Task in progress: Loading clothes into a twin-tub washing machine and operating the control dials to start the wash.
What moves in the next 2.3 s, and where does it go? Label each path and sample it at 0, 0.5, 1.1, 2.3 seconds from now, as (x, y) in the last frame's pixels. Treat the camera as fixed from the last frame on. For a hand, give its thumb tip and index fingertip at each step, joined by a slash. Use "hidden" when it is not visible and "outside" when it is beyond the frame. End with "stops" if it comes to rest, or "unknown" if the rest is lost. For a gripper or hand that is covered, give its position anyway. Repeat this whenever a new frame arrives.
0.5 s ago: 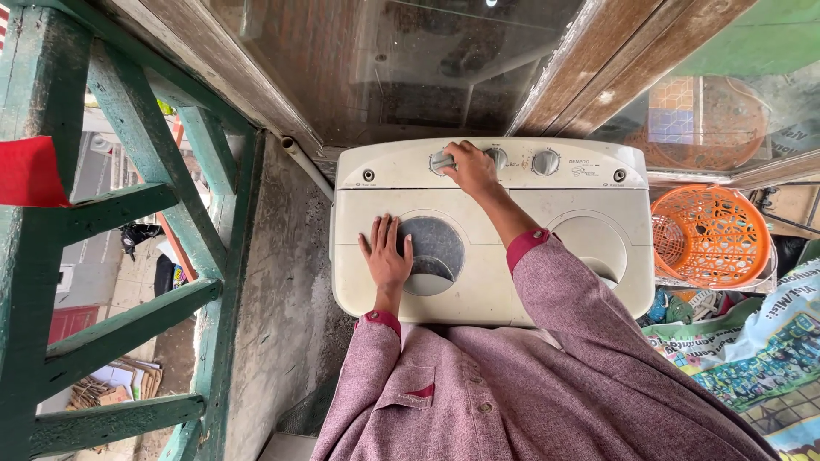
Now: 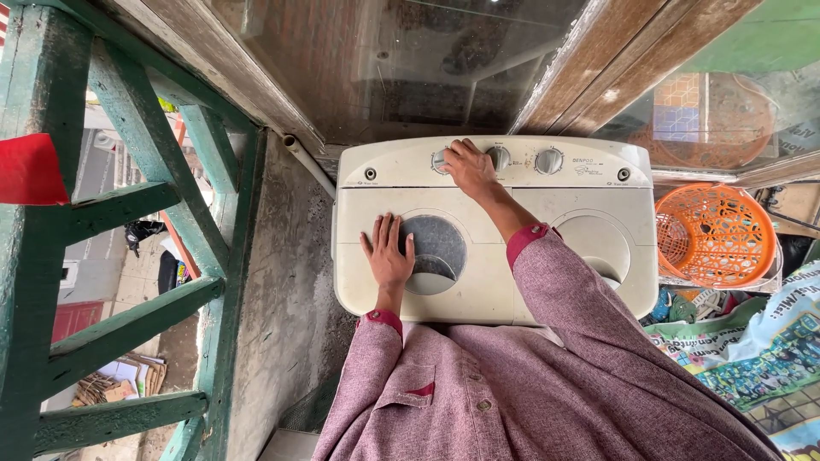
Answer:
right hand: (442, 167)/(448, 160) (440, 171)/(443, 176) (435, 172)/(448, 156) (444, 167)/(455, 157)

